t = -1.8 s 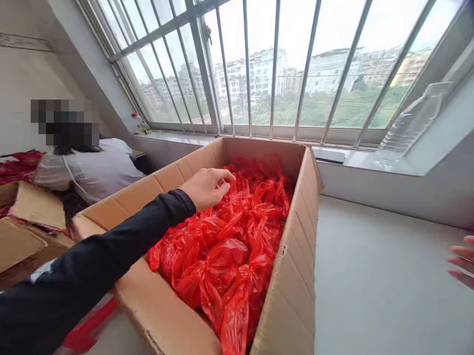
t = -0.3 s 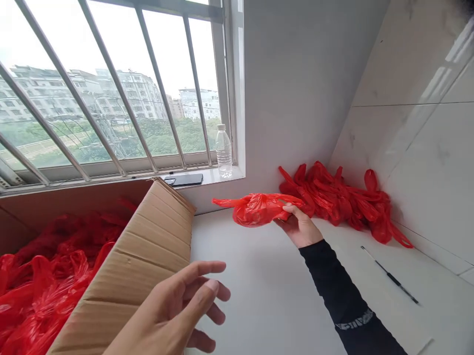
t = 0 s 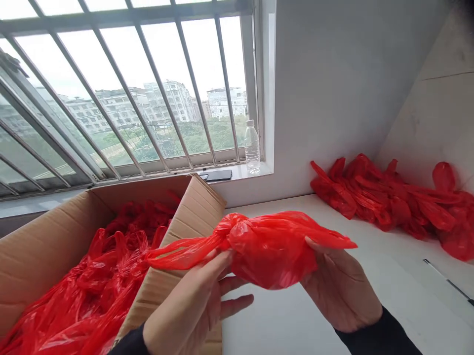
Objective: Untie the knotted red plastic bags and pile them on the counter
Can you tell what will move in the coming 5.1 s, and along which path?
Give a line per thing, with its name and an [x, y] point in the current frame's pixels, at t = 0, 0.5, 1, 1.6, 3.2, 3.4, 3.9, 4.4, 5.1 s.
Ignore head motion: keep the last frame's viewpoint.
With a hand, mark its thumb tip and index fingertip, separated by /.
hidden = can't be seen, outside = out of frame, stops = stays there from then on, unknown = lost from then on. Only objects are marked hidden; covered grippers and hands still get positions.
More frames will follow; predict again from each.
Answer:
knotted red plastic bag: [265, 248] [258, 293] [255, 287] [262, 285] [257, 262] [262, 264] [261, 263] [249, 254] [258, 254]
left hand: [242, 245]/[245, 245] [258, 267]/[255, 251] [257, 265]/[252, 243] [258, 264]/[260, 255] [253, 268]/[251, 274] [255, 272]/[254, 280] [272, 283]/[272, 271] [255, 260]/[254, 247] [252, 266]/[240, 226]
right hand: [308, 233]/[305, 233] [269, 275]/[257, 245] [269, 265]/[257, 248] [274, 271]/[262, 253] [278, 258]/[276, 257] [284, 243]/[278, 247] [282, 249]/[280, 253] [269, 267]/[267, 255] [264, 280]/[259, 246]

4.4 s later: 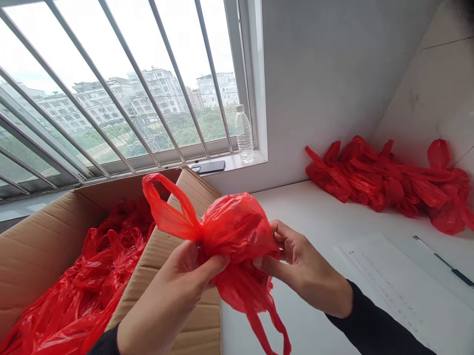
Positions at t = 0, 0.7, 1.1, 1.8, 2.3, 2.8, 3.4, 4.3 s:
knotted red plastic bag: [237, 247] [246, 246] [243, 261] [255, 262] [251, 287] [253, 285] [245, 267] [244, 250]
left hand: [242, 253]/[243, 238] [239, 259]/[229, 218] [247, 267]/[229, 214] [249, 270]/[256, 238] [240, 244]/[245, 241] [253, 262]/[253, 241] [250, 265]/[243, 240] [242, 288]/[247, 225]
right hand: [257, 258]/[257, 246] [251, 272]/[247, 238] [256, 254]/[248, 242] [254, 253]/[250, 243] [251, 256]/[243, 263] [255, 255]/[241, 244] [256, 270]/[244, 247] [259, 254]/[250, 245]

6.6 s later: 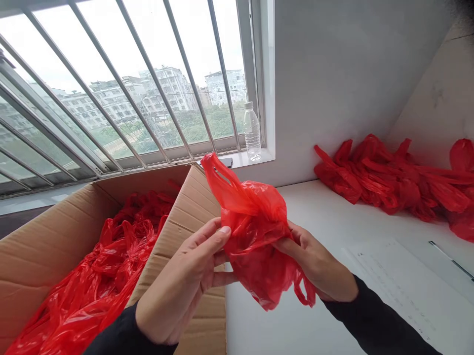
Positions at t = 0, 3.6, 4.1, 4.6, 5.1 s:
knotted red plastic bag: hidden [311, 187] [304, 218] [309, 285] [311, 288]
right hand: [271, 236]/[260, 232] [318, 193]/[320, 186] [322, 213]/[310, 210] unknown

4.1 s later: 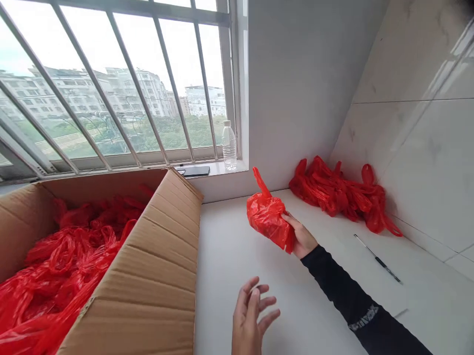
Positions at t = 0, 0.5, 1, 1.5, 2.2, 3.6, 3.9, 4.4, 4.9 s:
knotted red plastic bag: [269, 218] [270, 273] [271, 274] [264, 271] [270, 263] [269, 264] [269, 260] [261, 254] [262, 258]

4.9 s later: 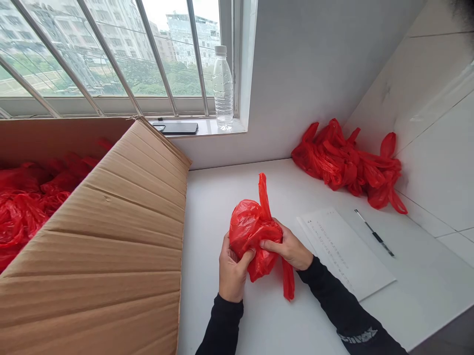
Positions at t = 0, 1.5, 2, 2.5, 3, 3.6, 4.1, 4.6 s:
knotted red plastic bag: [255, 238] [254, 233] [260, 230] [258, 245] [256, 242] [264, 252] [265, 257] [268, 251]
left hand: [255, 245]/[244, 228] [251, 241]/[246, 226] [250, 243]/[247, 222] [257, 243]/[258, 233] unknown
right hand: [262, 241]/[260, 224] [267, 230]/[263, 220] [260, 258]/[256, 226] [264, 232]/[266, 209] [268, 228]/[266, 211] [269, 228]/[261, 218] [260, 242]/[256, 218] [273, 222]/[263, 217]

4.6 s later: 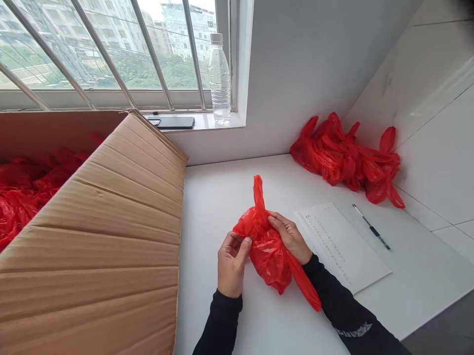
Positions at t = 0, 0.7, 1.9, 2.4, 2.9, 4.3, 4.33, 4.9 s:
knotted red plastic bag: [265, 248] [260, 252] [261, 239] [257, 240] [252, 230] [250, 230] [250, 230] [259, 228]
left hand: [250, 239]/[250, 235] [251, 240]/[248, 229] [252, 239]/[250, 229] [248, 237]/[249, 227] [254, 241]/[241, 218] [255, 241]/[241, 224] [254, 240]/[242, 225] [250, 238]/[238, 222]
right hand: [271, 218]/[260, 213] [265, 229]/[258, 216] [265, 228]/[264, 217] [264, 231]/[263, 218] [265, 232]/[262, 209] [266, 229]/[263, 209] [266, 229]/[262, 210] [274, 225]/[273, 206]

